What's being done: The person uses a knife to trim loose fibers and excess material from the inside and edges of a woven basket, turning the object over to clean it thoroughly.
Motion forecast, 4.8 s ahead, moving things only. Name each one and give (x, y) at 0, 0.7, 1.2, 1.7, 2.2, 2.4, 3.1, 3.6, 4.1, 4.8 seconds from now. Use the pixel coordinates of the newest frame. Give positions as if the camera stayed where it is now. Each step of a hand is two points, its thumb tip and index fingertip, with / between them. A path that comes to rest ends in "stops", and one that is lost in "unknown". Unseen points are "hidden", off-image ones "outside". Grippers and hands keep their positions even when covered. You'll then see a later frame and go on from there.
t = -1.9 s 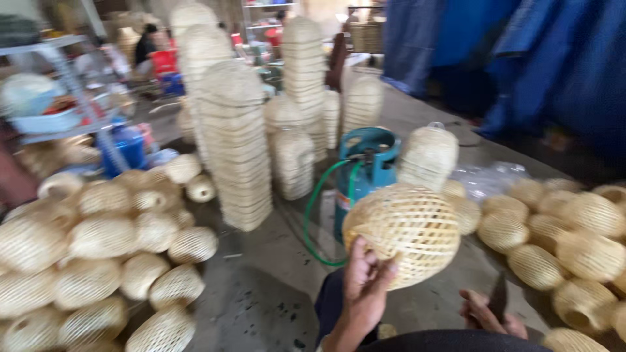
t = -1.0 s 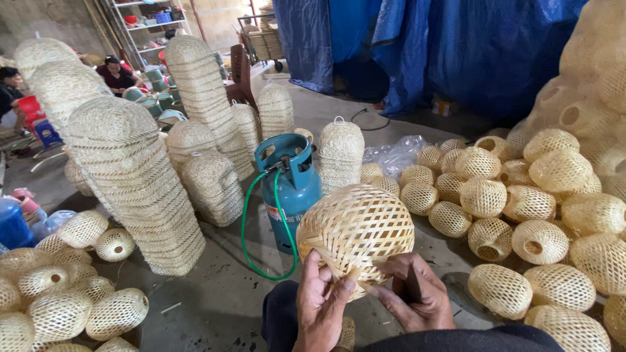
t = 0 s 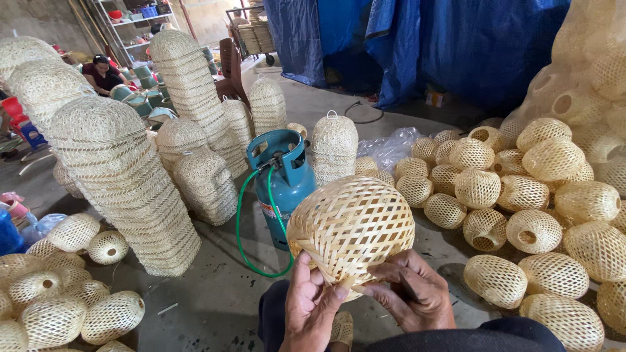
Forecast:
round woven bamboo basket: (351, 230) (349, 232) (352, 232) (350, 233) (354, 236) (354, 235) (352, 238) (353, 243) (354, 244) (351, 239)
knife with wooden handle: (401, 291) (398, 287) (397, 282) (435, 259) (430, 261) (431, 260) (437, 267) (407, 280) (398, 281) (409, 278)
left hand: (347, 283)/(325, 241) (342, 280)/(322, 238) (339, 273)/(325, 237) (318, 260)/(312, 234) (337, 278)/(326, 234) (336, 282)/(324, 235) (326, 270)/(322, 239) (339, 265)/(340, 242) (344, 267)/(346, 248) (334, 262)/(335, 243)
right hand: (368, 294)/(370, 272) (364, 292)/(365, 269) (364, 286)/(364, 260) (407, 247)/(416, 230) (405, 249)/(413, 227) (405, 247)/(413, 226) (409, 252)/(417, 228) (373, 297)/(365, 266) (370, 297)/(364, 268) (376, 285)/(369, 261)

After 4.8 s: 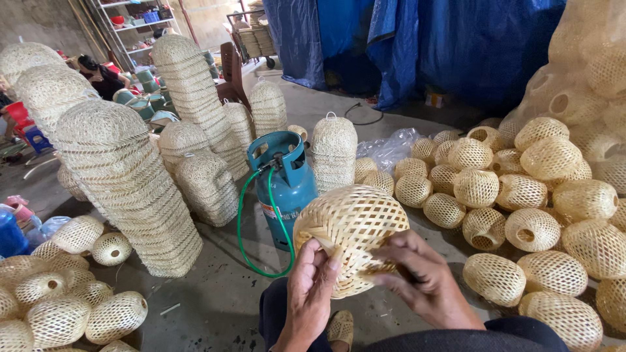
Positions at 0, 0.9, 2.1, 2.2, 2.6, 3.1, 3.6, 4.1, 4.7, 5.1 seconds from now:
round woven bamboo basket: (351, 239) (363, 240) (357, 236) (358, 238) (364, 247) (358, 249) (361, 253) (355, 251) stops
knife with wooden handle: (409, 276) (445, 263) (418, 276) (418, 275) (409, 276) (441, 266) (440, 268) (434, 267) (450, 274) (448, 277)
left hand: (335, 261)/(336, 243) (343, 282)/(336, 235) (345, 275)/(337, 237) (350, 276)/(339, 238) (348, 260)/(355, 242) (347, 255)/(357, 240) (352, 260)/(362, 250) (356, 252)/(354, 248) (359, 267)/(356, 240) (354, 266)/(350, 235)
right hand: (376, 283)/(369, 259) (415, 251)/(429, 224) (385, 285)/(385, 257) (390, 285)/(390, 254) (390, 278)/(377, 258) (403, 275)/(384, 257) (403, 276)/(395, 252) (403, 273)/(384, 254) (413, 292)/(400, 259) (407, 300)/(394, 264)

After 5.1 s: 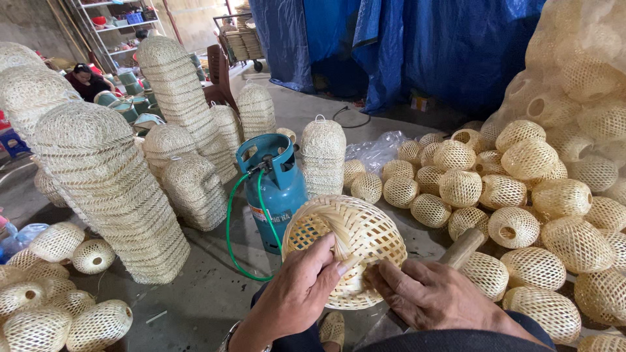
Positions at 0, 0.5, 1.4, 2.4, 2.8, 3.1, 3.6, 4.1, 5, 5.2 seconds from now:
round woven bamboo basket: (344, 249) (351, 249) (363, 244) (353, 239) (352, 240) (350, 240) (358, 244) (355, 240) (366, 240) (366, 239)
knife with wooden handle: (433, 276) (428, 279) (449, 271) (400, 280) (394, 281) (394, 280) (423, 275) (425, 278) (439, 265) (439, 260)
left hand: (342, 267)/(338, 236) (344, 261)/(346, 244) (335, 274)/(336, 225) (347, 262)/(341, 229) (343, 266)/(338, 229) (343, 267)/(338, 230) (334, 271)/(334, 229) (334, 275)/(330, 224) (337, 268)/(334, 230) (334, 267)/(337, 233)
right hand: (395, 299)/(381, 264) (398, 297)/(380, 273) (437, 254)/(429, 240) (376, 288)/(370, 262) (374, 292)/(366, 267) (375, 291)/(365, 268) (392, 274)/(392, 254) (393, 274)/(398, 252) (415, 257)/(425, 223) (417, 251)/(423, 218)

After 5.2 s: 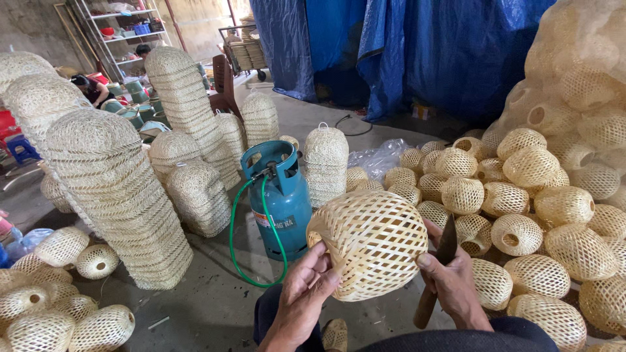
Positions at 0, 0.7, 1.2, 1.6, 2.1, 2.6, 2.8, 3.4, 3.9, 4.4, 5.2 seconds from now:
round woven bamboo basket: (368, 244) (368, 250) (368, 251) (366, 256) (364, 256) (364, 257) (359, 255) (360, 253) (355, 249) (351, 246) (357, 253)
knife with wooden handle: (440, 266) (440, 269) (441, 269) (437, 273) (435, 274) (435, 276) (444, 276) (431, 298) (425, 299) stops
left hand: (336, 272)/(339, 238) (349, 284)/(349, 243) (351, 287)/(348, 248) (350, 283)/(345, 254) (349, 281)/(347, 248) (348, 279)/(345, 245) (347, 280)/(343, 245) (347, 282)/(343, 252) (344, 283)/(339, 249) (345, 280)/(338, 246) (345, 282)/(336, 241)
right hand: (418, 256)/(423, 224) (421, 260)/(423, 229) (421, 261)/(422, 229) (416, 262)/(416, 234) (415, 262)/(416, 234) (413, 263)/(415, 234) (408, 266)/(416, 244) (400, 289)/(397, 266) (399, 301)/(390, 267) (396, 296)/(388, 267) (389, 293)/(382, 266)

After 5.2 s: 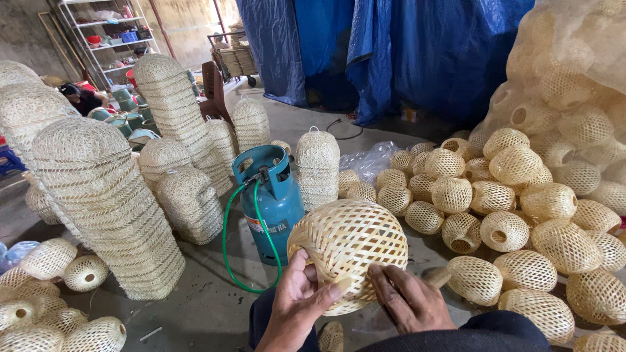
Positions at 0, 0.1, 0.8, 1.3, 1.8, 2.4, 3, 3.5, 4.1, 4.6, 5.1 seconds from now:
round woven bamboo basket: (348, 254) (347, 253) (348, 249) (354, 257) (343, 245) (342, 247) (348, 247) (350, 248) (350, 246) (351, 244) (348, 237)
left hand: (337, 284)/(328, 244) (338, 284)/(328, 243) (336, 279)/(327, 239) (337, 280)/(340, 255) (343, 279)/(340, 244) (341, 277)/(338, 243) (333, 268)/(336, 240) (335, 268)/(338, 237) (343, 271)/(343, 239) (348, 270)/(346, 237) (355, 273)/(348, 238)

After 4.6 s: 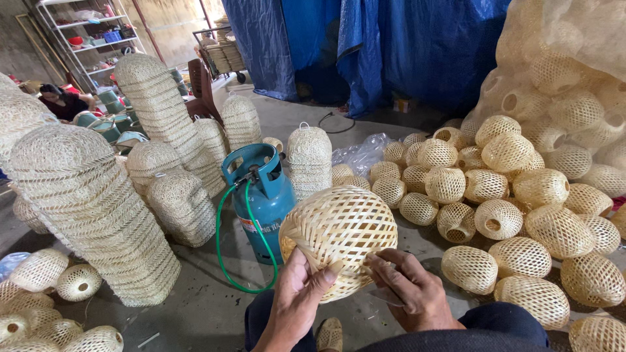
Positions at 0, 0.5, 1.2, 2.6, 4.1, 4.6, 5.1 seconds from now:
knife with wooden handle: (399, 294) (402, 294) (396, 291) (394, 288) (425, 262) (415, 263) (415, 265)
left hand: (334, 268)/(332, 235) (341, 271)/(335, 235) (335, 266)/(335, 233) (333, 266)/(333, 236) (315, 256)/(316, 229) (317, 259)/(322, 234) (314, 256)/(321, 233)
right hand: (378, 287)/(373, 258) (371, 294)/(371, 259) (364, 286)/(365, 256) (360, 292)/(360, 262) (396, 247)/(406, 230) (394, 246)/(397, 222) (398, 245)/(400, 222)

